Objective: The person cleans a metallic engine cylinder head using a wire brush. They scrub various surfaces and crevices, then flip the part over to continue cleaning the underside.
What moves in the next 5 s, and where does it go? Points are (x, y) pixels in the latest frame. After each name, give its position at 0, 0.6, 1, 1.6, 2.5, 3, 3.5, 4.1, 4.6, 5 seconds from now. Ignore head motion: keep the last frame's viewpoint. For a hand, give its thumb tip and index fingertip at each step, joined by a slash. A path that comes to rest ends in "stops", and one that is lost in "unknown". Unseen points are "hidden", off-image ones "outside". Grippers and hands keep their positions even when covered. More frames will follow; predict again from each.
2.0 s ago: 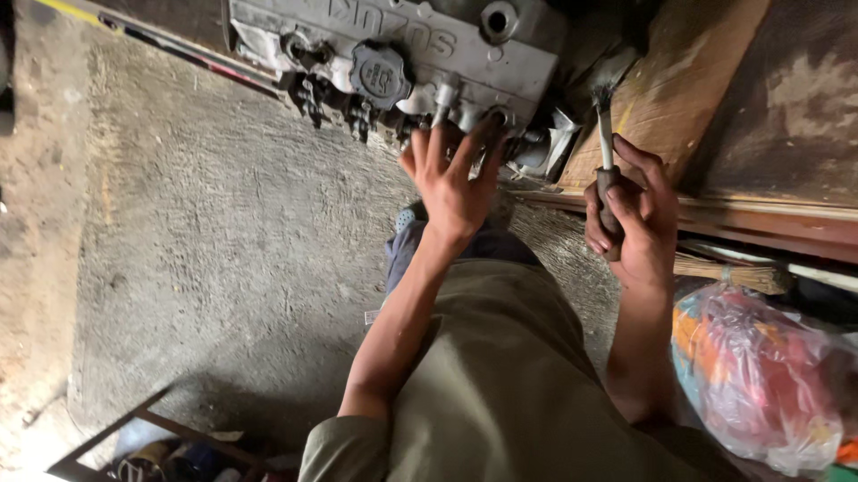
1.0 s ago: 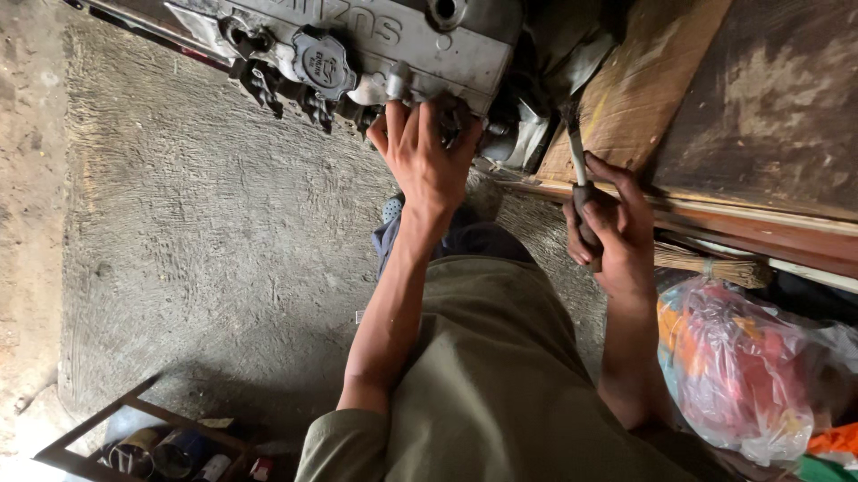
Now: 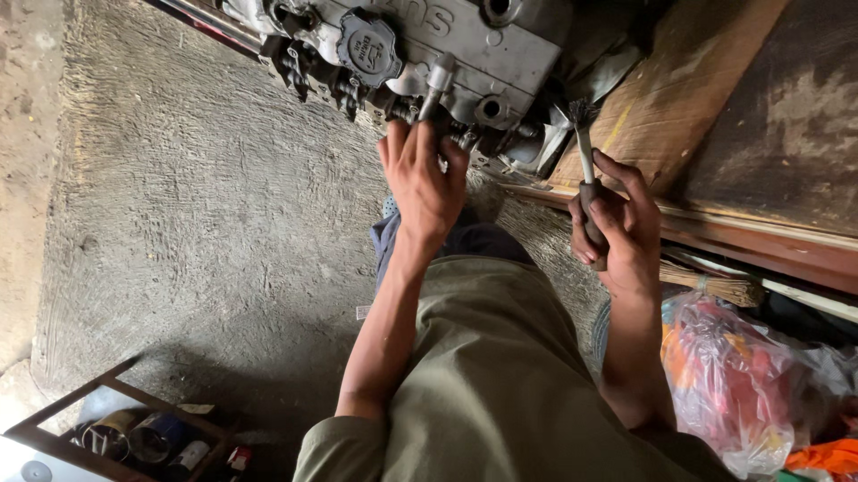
wire brush with white neck and dark handle: (589, 181) (598, 181) (609, 182) (621, 183) (614, 182) (619, 181) (606, 185) (603, 183) (609, 191) (619, 192)
left hand: (452, 137)/(445, 133) (504, 93)/(522, 36) (512, 102)/(540, 45) (525, 122)/(534, 33) (500, 99)/(521, 17) (510, 95)/(520, 10) (472, 113)/(505, 101) (459, 127)/(479, 101) (492, 134)/(488, 105) (512, 112)/(495, 100)
right hand: (595, 201)/(598, 156) (604, 202)/(609, 153) (613, 203)/(620, 159) (624, 204)/(637, 155) (619, 201)/(629, 156) (623, 201)/(630, 155) (612, 207)/(618, 161) (607, 201)/(613, 155) (616, 210)/(617, 165) (627, 211)/(629, 166)

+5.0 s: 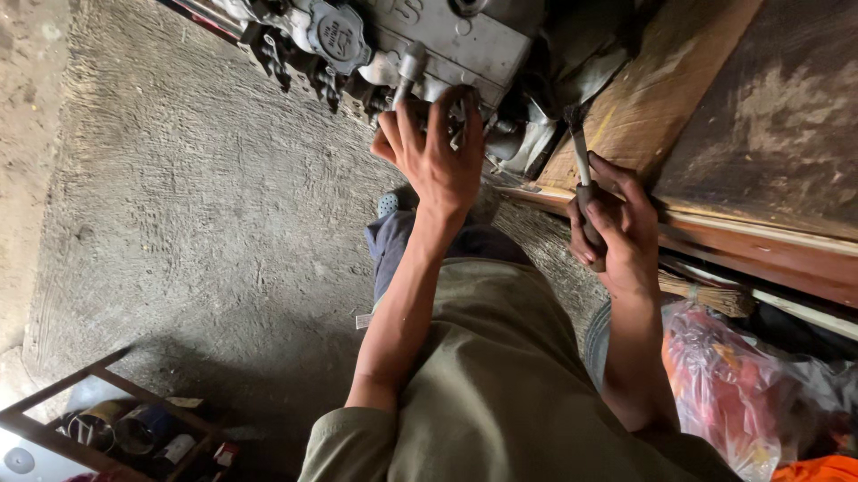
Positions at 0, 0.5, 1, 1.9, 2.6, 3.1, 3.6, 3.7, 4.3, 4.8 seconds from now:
wire brush with white neck and dark handle: (585, 185) (595, 181) (595, 190) (470, 166) (475, 169) (470, 176) (472, 166) (460, 172) stops
left hand: (474, 102)/(456, 90) (476, 111)/(445, 101) (436, 156)/(433, 161) (443, 121)/(395, 16) (435, 132)/(383, 19) (432, 130)/(353, 5) (434, 132)/(354, 7) (434, 131)/(355, 6) (431, 131)/(347, 7) (430, 128)/(344, 4)
right hand: (592, 204)/(594, 158) (604, 200)/(599, 157) (604, 206)/(596, 162) (456, 182)/(477, 129) (459, 191)/(480, 135) (457, 200)/(476, 146) (454, 179)/(485, 130) (442, 191)/(468, 143) (453, 179)/(476, 130) (446, 189)/(472, 137)

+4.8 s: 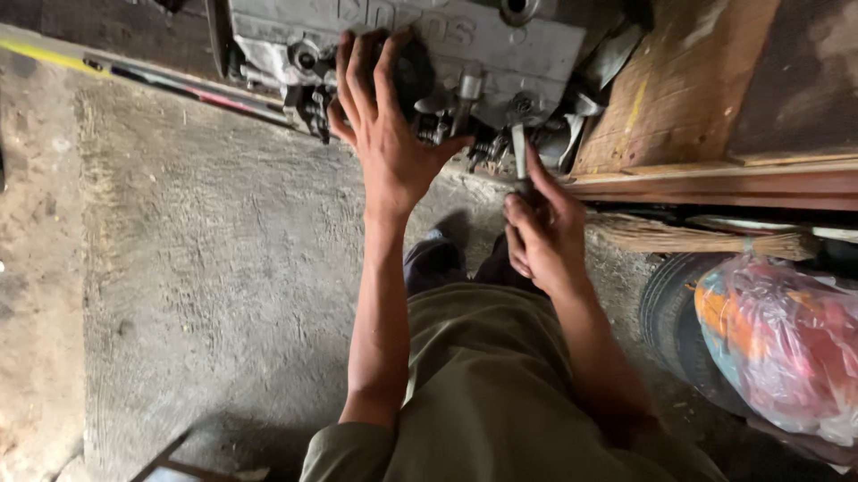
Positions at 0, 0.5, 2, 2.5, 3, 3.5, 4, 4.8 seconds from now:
wire brush with white neck and dark handle: (521, 179) (527, 173) (676, 115) (692, 112) (697, 109) stops
left hand: (477, 144)/(388, 41) (481, 139)/(393, 34) (568, 157)/(554, 92) (570, 153)/(540, 99) (572, 163)/(572, 97) (580, 161)/(541, 105) (575, 169)/(581, 98) (583, 145)/(567, 101)
right hand: (511, 201)/(526, 145) (510, 191)/(538, 140) (673, 145)/(671, 77) (687, 142)/(685, 73) (693, 140)/(691, 70) (692, 140)/(690, 71) (696, 139)/(694, 71) (694, 143)/(702, 73)

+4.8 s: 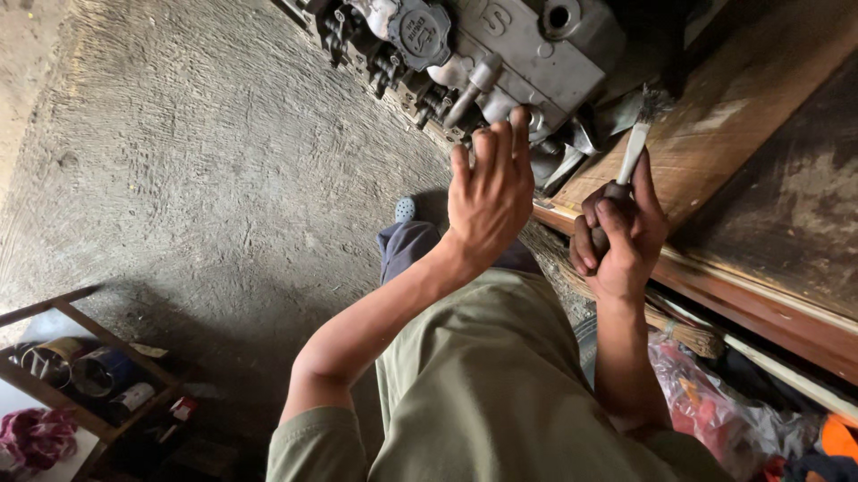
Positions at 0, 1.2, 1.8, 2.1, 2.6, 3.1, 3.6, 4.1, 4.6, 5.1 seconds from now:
wire brush with white neck and dark handle: (623, 181) (633, 189) (636, 190) (642, 189) (649, 195) (634, 188) (633, 183) (636, 189) (638, 192) (632, 184)
left hand: (515, 161)/(512, 107) (509, 161)/(518, 110) (493, 175)/(534, 125) (501, 162)/(529, 118) (468, 127)/(471, 114) (465, 148)/(511, 123) (483, 155)/(515, 124) (496, 139)/(512, 120) (467, 124)/(489, 116) (472, 146)/(472, 129)
right hand: (602, 206)/(643, 145) (612, 213)/(655, 155) (612, 213)/(661, 152) (619, 216)/(667, 153) (623, 219)/(673, 159) (608, 211)/(659, 152) (606, 208)/(658, 147) (612, 211)/(661, 151) (612, 213)/(662, 155) (607, 208)/(659, 149)

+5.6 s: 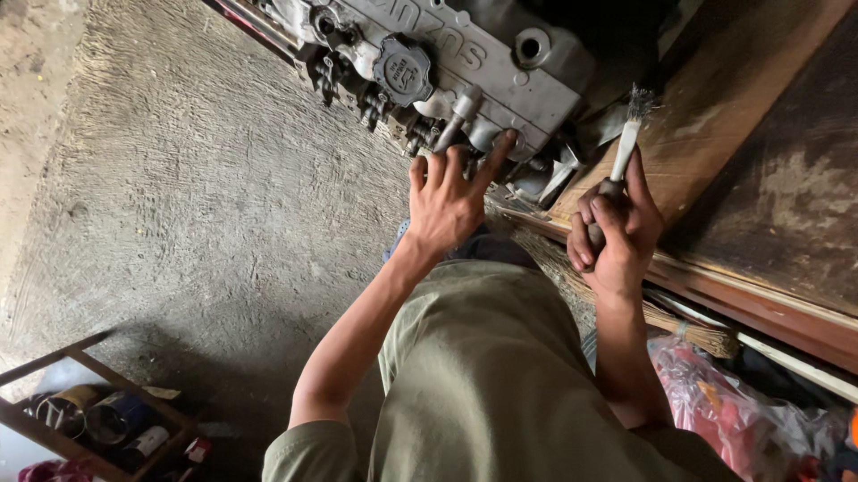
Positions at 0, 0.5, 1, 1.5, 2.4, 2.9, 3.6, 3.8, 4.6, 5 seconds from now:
wire brush with white neck and dark handle: (615, 177) (615, 176) (613, 177) (619, 179) (615, 184) (596, 191) (558, 227) (546, 235) (483, 241) (489, 235)
left hand: (465, 181)/(506, 139) (487, 194)/(485, 138) (471, 197)/(498, 141) (481, 173)/(488, 132) (445, 174)/(494, 141) (463, 156)/(461, 141) (433, 128)/(444, 112) (407, 141)/(424, 116) (422, 152)/(448, 116) (427, 174)/(427, 124)
right hand: (596, 203)/(632, 140) (594, 200)/(631, 136) (595, 202)/(628, 140) (600, 204)/(635, 143) (597, 213)/(629, 148) (578, 215)/(611, 153) (536, 245)/(582, 194) (524, 249)/(570, 205) (461, 254)/(505, 215) (468, 249)/(511, 208)

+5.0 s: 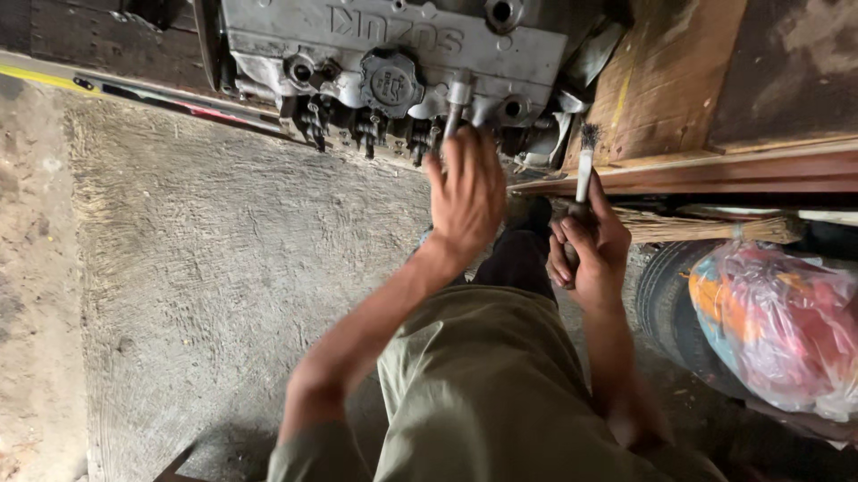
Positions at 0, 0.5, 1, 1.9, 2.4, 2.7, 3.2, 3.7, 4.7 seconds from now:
wire brush with white neck and dark handle: (582, 202) (538, 170) (501, 142) (493, 134) (483, 137) (487, 133) (478, 136) (477, 135) (469, 143)
left hand: (489, 172)/(478, 125) (426, 146)/(375, 120) (407, 84)/(339, 16) (398, 74)/(328, 10) stops
right hand: (567, 223)/(592, 168) (545, 183)/(543, 135) (506, 154)/(506, 107) (506, 145)/(503, 102) (491, 147)/(489, 103) (497, 142)/(494, 96) (488, 144)/(483, 99) (482, 141)/(480, 98) (479, 154)/(480, 108)

